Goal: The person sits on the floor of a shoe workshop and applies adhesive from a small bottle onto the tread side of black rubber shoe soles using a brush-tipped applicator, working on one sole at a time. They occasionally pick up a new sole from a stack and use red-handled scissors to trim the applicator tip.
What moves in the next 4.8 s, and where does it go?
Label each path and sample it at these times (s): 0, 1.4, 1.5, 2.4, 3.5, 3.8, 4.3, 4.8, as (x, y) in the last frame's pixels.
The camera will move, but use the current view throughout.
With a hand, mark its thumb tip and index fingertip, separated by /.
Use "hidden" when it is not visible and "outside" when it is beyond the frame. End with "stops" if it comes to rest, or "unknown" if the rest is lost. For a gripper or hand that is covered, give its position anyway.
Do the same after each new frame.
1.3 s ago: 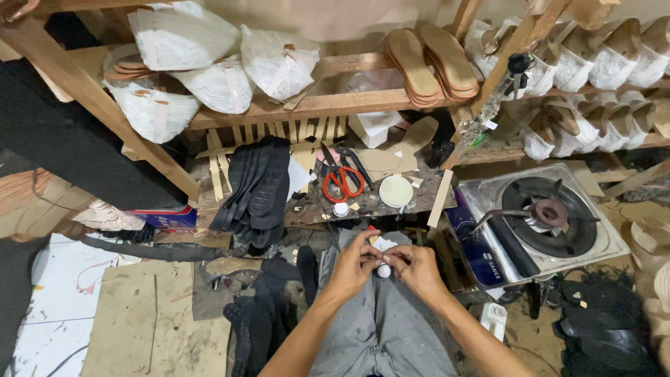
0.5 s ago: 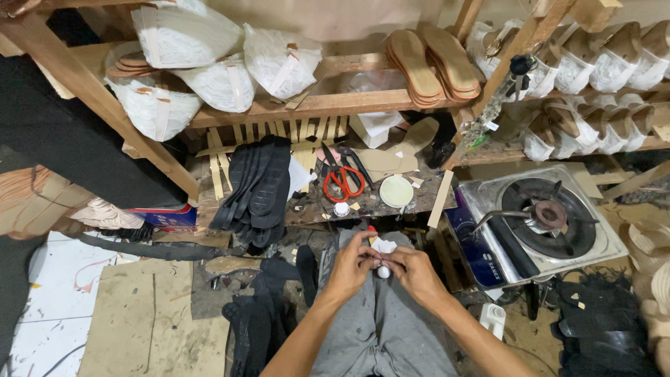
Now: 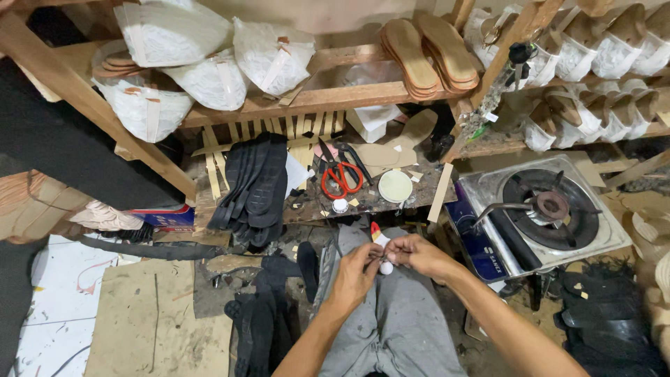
cloth-tipped applicator brush with red and yellow handle: (381, 242) (391, 250) (391, 251) (388, 249) (392, 247) stops
left hand: (379, 262)/(378, 248) (385, 245)/(384, 245) (391, 251)/(388, 251) (392, 258)/(385, 228) (391, 254)/(382, 227) (391, 253)/(381, 239) (396, 258)/(388, 234) (398, 261)/(388, 220)
right hand: (384, 259)/(387, 263) (404, 256)/(409, 255) (405, 259)/(411, 256) (402, 261)/(394, 249) (402, 251)/(402, 254) (402, 249)/(403, 252) (407, 264)/(400, 254) (409, 256)/(406, 254)

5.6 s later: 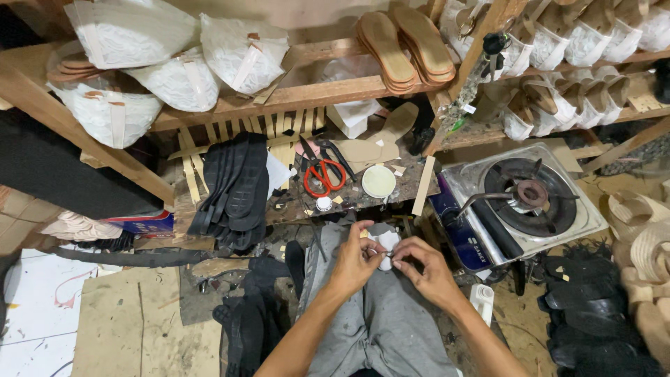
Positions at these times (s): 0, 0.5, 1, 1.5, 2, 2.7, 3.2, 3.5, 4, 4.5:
cloth-tipped applicator brush with red and yellow handle: (383, 242) (382, 240) (381, 241) (377, 240) (377, 241) (376, 242) (350, 235) (307, 239) (302, 247) (323, 255)
red-handled scissors: (320, 172) (320, 172) (320, 172) (320, 172) (320, 172) (320, 172) (320, 172) (314, 171) (359, 215) (381, 245)
left hand: (382, 254)/(371, 223) (383, 255)/(372, 224) (382, 255)/(374, 228) (380, 258)/(381, 247) (383, 260)/(380, 255) (373, 254)/(368, 252) (344, 246)/(347, 229) (301, 245)/(302, 226) (296, 255)/(289, 232) (322, 261)/(318, 240)
right hand: (394, 265)/(398, 259) (391, 251)/(393, 245) (394, 262)/(394, 256) (390, 254)/(392, 258) (390, 255)/(395, 262) (397, 254)/(401, 259) (381, 189)/(378, 188) (317, 180)/(320, 161) (342, 219)/(350, 223) (369, 271)/(388, 223)

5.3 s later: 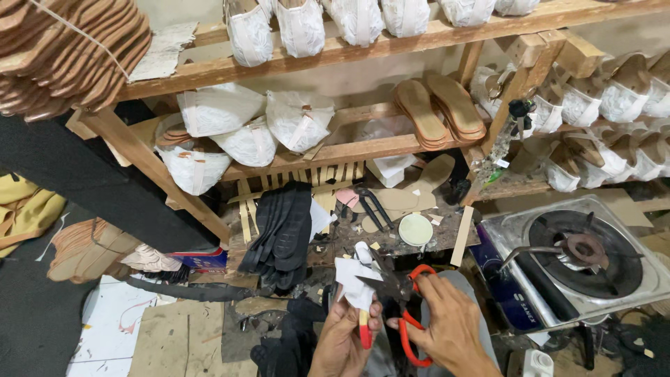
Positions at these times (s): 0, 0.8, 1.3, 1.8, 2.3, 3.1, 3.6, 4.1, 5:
cloth-tipped applicator brush with red and yellow handle: (362, 304) (380, 311) (379, 313) (362, 290) (395, 300) (388, 295) (371, 283) (375, 282) (360, 275)
red-handled scissors: (406, 301) (425, 302) (423, 304) (434, 320) (472, 267) (428, 310) (436, 308) (428, 309) (432, 311)
left hand: (359, 303)/(359, 280) (376, 313)/(372, 275) (369, 316)/(389, 303) (353, 286)/(357, 267) (393, 313)/(371, 268) (381, 297)/(376, 275) (371, 288)/(352, 260) (380, 288)/(347, 254) (348, 286)/(349, 276)
right hand: (393, 322)/(416, 279) (412, 321)/(431, 274) (412, 326)/(435, 283) (420, 328)/(435, 320) (429, 280)/(449, 266) (405, 325)/(434, 278) (417, 324)/(445, 289) (404, 314)/(439, 290) (411, 315)/(442, 309)

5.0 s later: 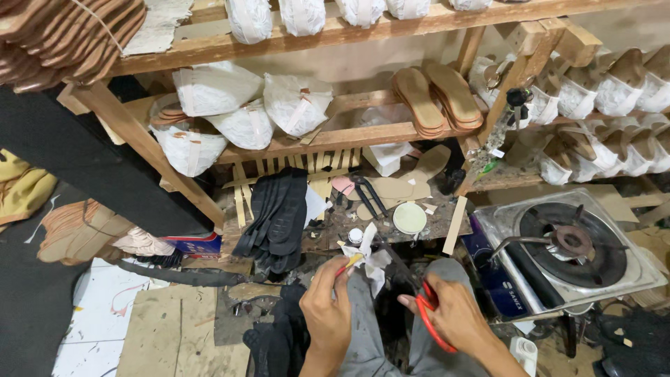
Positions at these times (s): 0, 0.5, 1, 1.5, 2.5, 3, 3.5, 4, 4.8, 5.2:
cloth-tipped applicator brush with red and yellow handle: (354, 260) (360, 275) (355, 268) (356, 281) (346, 271) (351, 274) (333, 273) (323, 275) (355, 270) (403, 263)
red-handled scissors: (423, 296) (411, 297) (413, 298) (400, 302) (407, 294) (397, 299) (391, 292) (453, 284) (427, 198) (435, 199)
left hand: (342, 270)/(343, 260) (359, 279)/(354, 273) (352, 282)/(348, 270) (356, 291)/(354, 274) (331, 290)/(336, 277) (339, 293)/(345, 281) (321, 295)/(329, 285) (316, 292)/(311, 282) (355, 285)/(348, 270) (369, 286)/(374, 281)
right hand: (403, 300)/(433, 295) (389, 310)/(420, 277) (393, 310)/(424, 292) (380, 309)/(412, 299) (389, 305)/(415, 271) (376, 305)/(407, 290) (375, 298)/(405, 275) (437, 267)/(464, 268) (429, 202)/(428, 187) (401, 268)/(398, 261)

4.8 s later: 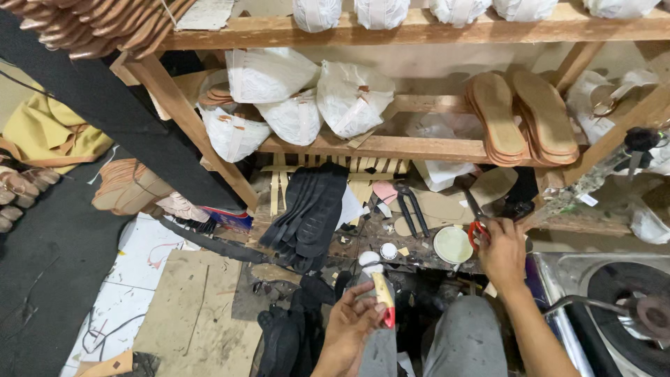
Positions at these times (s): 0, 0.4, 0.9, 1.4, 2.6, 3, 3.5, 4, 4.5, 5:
cloth-tipped applicator brush with red and yellow handle: (381, 290) (436, 296) (489, 324) (518, 300) (472, 245) (473, 240) (472, 234) (449, 290) (434, 308) (424, 324)
black rubber shoe sole: hidden hidden hidden (279, 215) (330, 330) (358, 325) (380, 319) (406, 298) stops
left hand: (379, 307)/(373, 287) (394, 313)/(400, 307) (301, 207)/(292, 207) (288, 218)/(267, 215) (309, 317)/(334, 305) (340, 307)/(355, 282) (366, 292)/(381, 269) (391, 274)/(406, 247) (392, 282)/(409, 249) (387, 276)/(409, 252)
right hand: (481, 231)/(483, 214) (433, 301)/(431, 292) (490, 326)/(478, 314) (520, 301)/(504, 295) (459, 250)/(473, 247) (462, 244)/(478, 241) (460, 240)/(472, 234) (438, 302)/(440, 290) (424, 323)/(428, 309) (422, 337)/(422, 320)

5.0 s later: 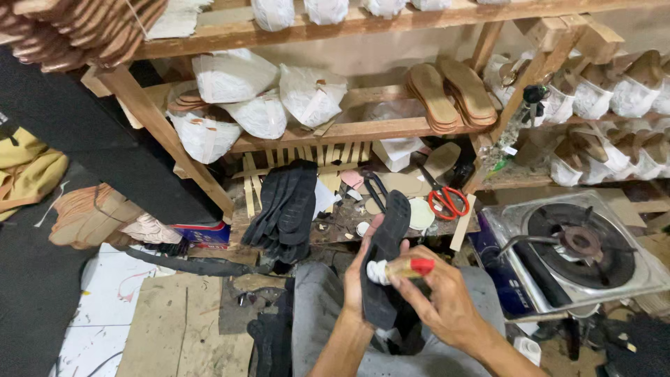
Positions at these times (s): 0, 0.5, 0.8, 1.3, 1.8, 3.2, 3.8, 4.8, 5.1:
cloth-tipped applicator brush with red and yellow handle: (401, 269) (420, 264) (428, 248) (410, 274) (404, 293) (406, 253) (386, 301) (395, 330) (404, 308)
black rubber shoe sole: (384, 260) (387, 265) (391, 266) (385, 269) (385, 261) (378, 264) (380, 261) (365, 255) (364, 245)
left hand: (365, 241)/(380, 218) (369, 242)/(383, 221) (371, 244)/(386, 222) (370, 247)/(384, 228) (371, 247)/(381, 224) (368, 243)/(374, 217) (368, 247)/(376, 222) (352, 234)/(360, 206) (343, 231)/(356, 202)
right hand: (401, 280)/(399, 266) (404, 270)/(407, 253) (418, 256)/(411, 254) (398, 284)/(396, 269) (406, 305)/(397, 293) (401, 268)/(399, 256) (386, 303)/(381, 290) (407, 339)/(385, 313) (403, 318)/(394, 294)

